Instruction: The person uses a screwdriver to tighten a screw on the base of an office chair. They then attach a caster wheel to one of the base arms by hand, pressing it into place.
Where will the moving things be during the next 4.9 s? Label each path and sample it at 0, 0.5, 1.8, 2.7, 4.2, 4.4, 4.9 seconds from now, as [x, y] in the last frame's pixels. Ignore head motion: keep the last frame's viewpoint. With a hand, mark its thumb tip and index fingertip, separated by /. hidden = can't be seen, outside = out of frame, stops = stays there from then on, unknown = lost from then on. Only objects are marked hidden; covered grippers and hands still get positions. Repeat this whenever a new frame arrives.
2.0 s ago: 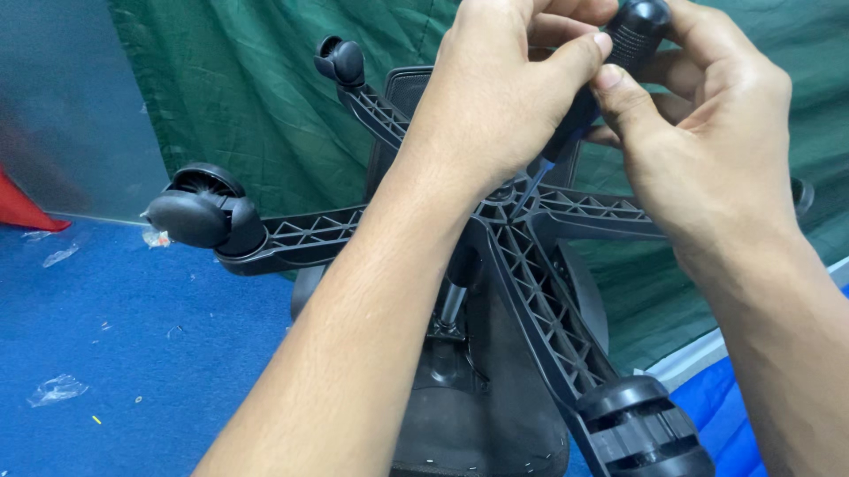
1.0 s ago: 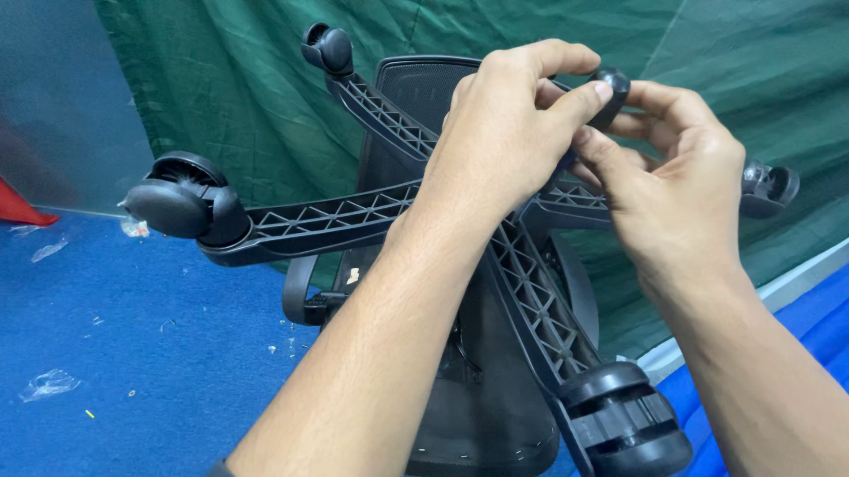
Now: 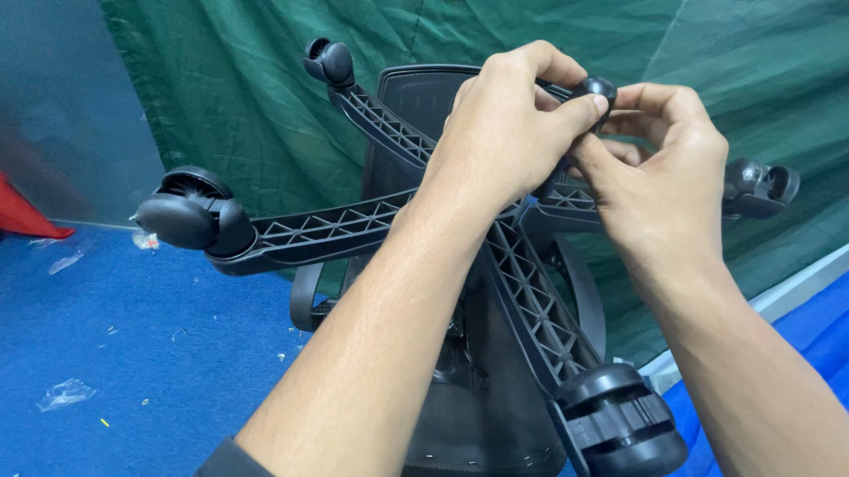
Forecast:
black-handled screwdriver: [568, 151] [572, 151] [568, 146] [527, 179] [367, 128] [363, 126] [347, 123]
black five-arm chair base with casters: [488, 203] [488, 203] [488, 203] [470, 205] [468, 200] [474, 206] [464, 157]
left hand: [594, 105]/[576, 85] [594, 91]/[578, 76] [584, 90]/[573, 88] [486, 150]/[487, 150] [335, 158]/[338, 162] [342, 180]/[351, 182] [363, 183]/[375, 187]
right hand: [576, 123]/[613, 100] [568, 127]/[596, 94] [569, 106]/[604, 78] [538, 139]/[600, 103] [380, 89]/[435, 63] [373, 88]/[430, 68] [352, 79]/[404, 54]

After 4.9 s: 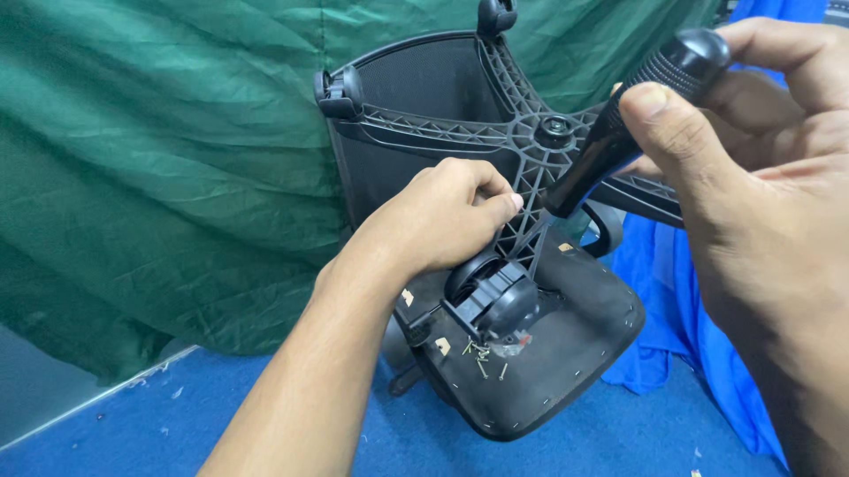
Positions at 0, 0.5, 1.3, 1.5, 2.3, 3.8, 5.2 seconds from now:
black-handled screwdriver: [608, 148] [613, 151] [578, 188] [580, 186] [542, 206] [523, 186] [538, 164]
black five-arm chair base with casters: [552, 136] [568, 146] [568, 161] stops
left hand: [515, 204]/[504, 202] [503, 229]/[503, 221] [534, 165]/[567, 179] [546, 138]/[596, 139] [538, 203]/[575, 174] [520, 81]/[574, 79] [550, 76]/[588, 74]
right hand: [644, 95]/[709, 47] [666, 98]/[727, 43] [622, 149]/[672, 89] [619, 153]/[670, 92] [568, 164]/[598, 116] [543, 180]/[608, 67] [556, 164]/[635, 46]

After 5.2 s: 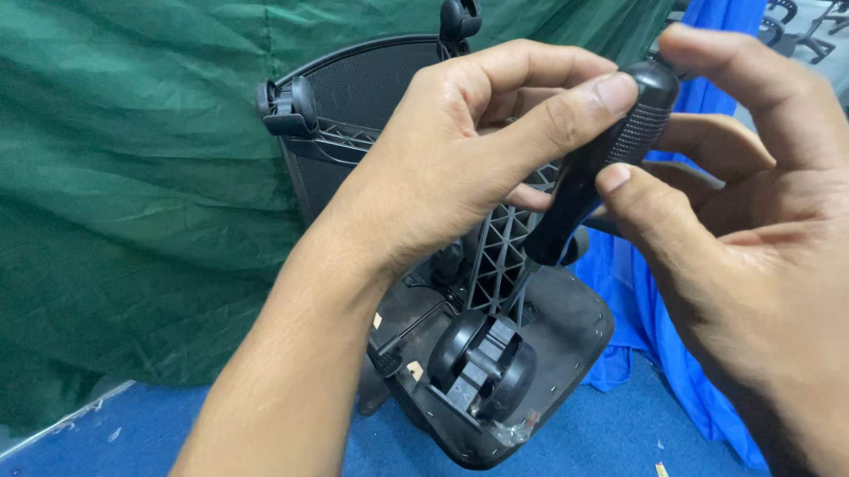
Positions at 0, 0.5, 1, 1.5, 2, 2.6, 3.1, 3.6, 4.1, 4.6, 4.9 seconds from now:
black-handled screwdriver: [581, 186] [571, 195] [562, 199] [555, 208] [560, 214] [574, 211] [574, 210] [577, 210] [571, 201] [601, 133] [553, 181]
left hand: [623, 91]/[612, 79] [633, 103]/[593, 102] [624, 77]/[588, 88] [643, 108]/[592, 99] [674, 80]/[658, 81] [637, 121]/[617, 109] [648, 114]/[624, 75] [643, 119]/[628, 93] [603, 96]/[606, 82] [541, 42]/[573, 97] [513, 72]/[551, 112]
right hand: [606, 185]/[680, 47] [593, 188]/[653, 53] [580, 185]/[626, 62] [568, 182]/[640, 67] [573, 176]/[619, 74] [601, 181]/[649, 63] [592, 174]/[638, 50] [583, 184]/[656, 38] [586, 153]/[669, 6] [621, 52]/[632, 29] [553, 136]/[597, 15]

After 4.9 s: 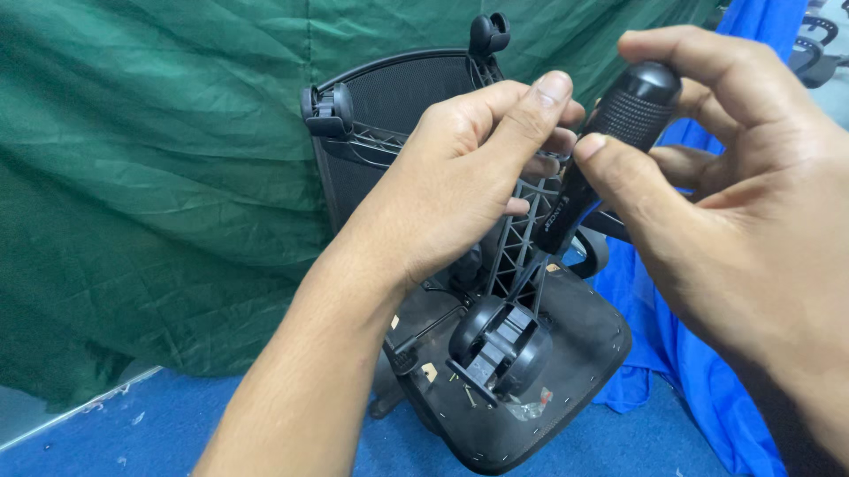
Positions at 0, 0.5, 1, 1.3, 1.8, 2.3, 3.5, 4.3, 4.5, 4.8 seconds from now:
black-handled screwdriver: [584, 188] [569, 201] [560, 201] [562, 199] [556, 206] [561, 207] [573, 207] [570, 207] [567, 210] [568, 202]
left hand: [551, 87]/[582, 125] [560, 23]/[603, 65] [600, 92]/[610, 75] [613, 101]/[598, 65] [615, 113]/[608, 84] [615, 115]/[598, 89] [620, 130]/[599, 89] [628, 122]/[612, 89] [625, 120]/[610, 87] [621, 125]/[600, 88]
right hand: [586, 146]/[632, 37] [567, 174]/[622, 46] [565, 166]/[613, 89] [578, 165]/[628, 66] [555, 161]/[633, 70] [568, 169]/[620, 76] [582, 169]/[655, 67] [591, 173]/[667, 73] [568, 189]/[663, 80] [592, 175]/[649, 73]

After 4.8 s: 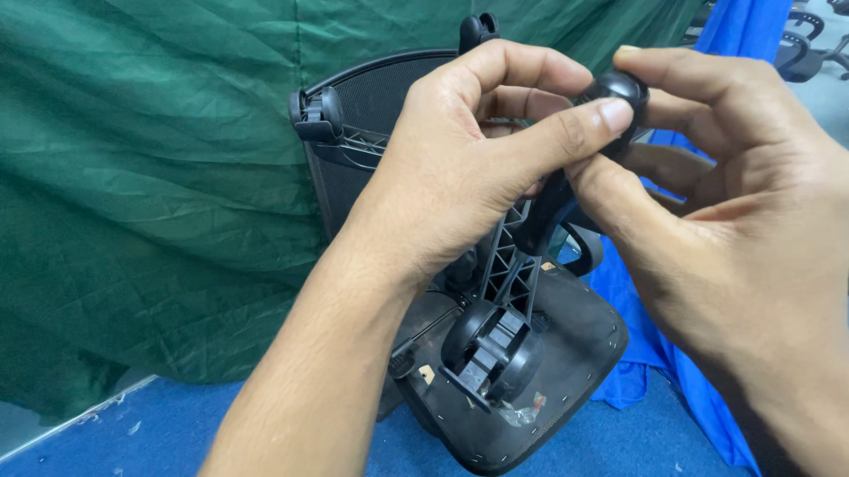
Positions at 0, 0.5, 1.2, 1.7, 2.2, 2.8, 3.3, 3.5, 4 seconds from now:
black-handled screwdriver: [557, 199] [556, 200] [558, 200] [592, 156] [572, 183] stops
left hand: [608, 120]/[588, 84] [613, 107]/[599, 92] [604, 121]/[586, 97] [595, 88]/[579, 98] [535, 263]/[553, 238] [587, 228]/[585, 225] [579, 222]/[578, 200] [577, 226]/[564, 221] [583, 227]/[553, 225]
right hand: [580, 171]/[636, 68] [570, 167]/[633, 69] [572, 166]/[609, 57] [598, 115]/outside [565, 168]/[624, 50] [575, 154]/[608, 47] [572, 139]/[604, 69] [561, 141]/[605, 60] [567, 149]/[615, 61]

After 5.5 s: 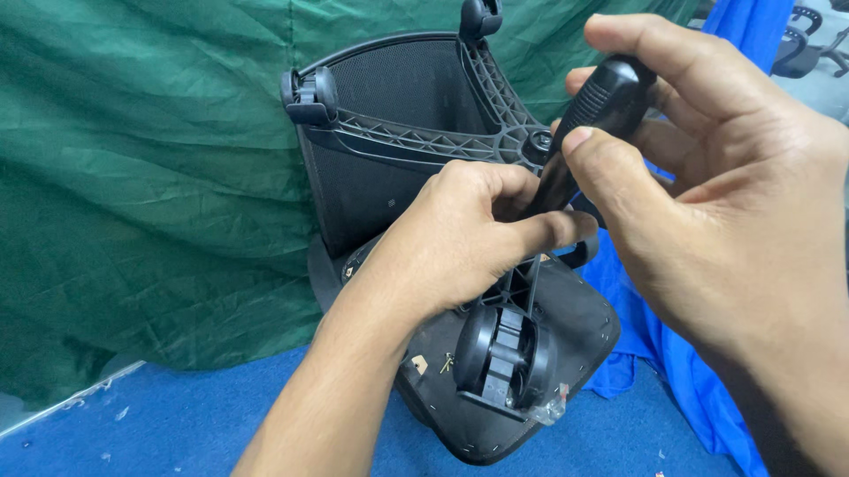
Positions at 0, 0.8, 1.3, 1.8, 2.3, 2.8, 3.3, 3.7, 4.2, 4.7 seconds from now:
left hand: [577, 232]/[542, 243] [566, 229]/[543, 249] [562, 227]/[558, 246] [565, 232]/[553, 256] [562, 238]/[553, 257] [585, 213]/[582, 208] [577, 218]/[572, 223] [575, 218]/[560, 228] [584, 226]/[556, 231] [575, 233]/[536, 251]
right hand: [572, 136]/[602, 31] [552, 145]/[611, 43] [546, 130]/[608, 41] [554, 124]/[604, 40] [557, 127]/[597, 47] [560, 125]/[590, 49] [568, 112]/[590, 39] [565, 127]/[609, 20] [555, 115]/[628, 46] [554, 106]/[612, 42]

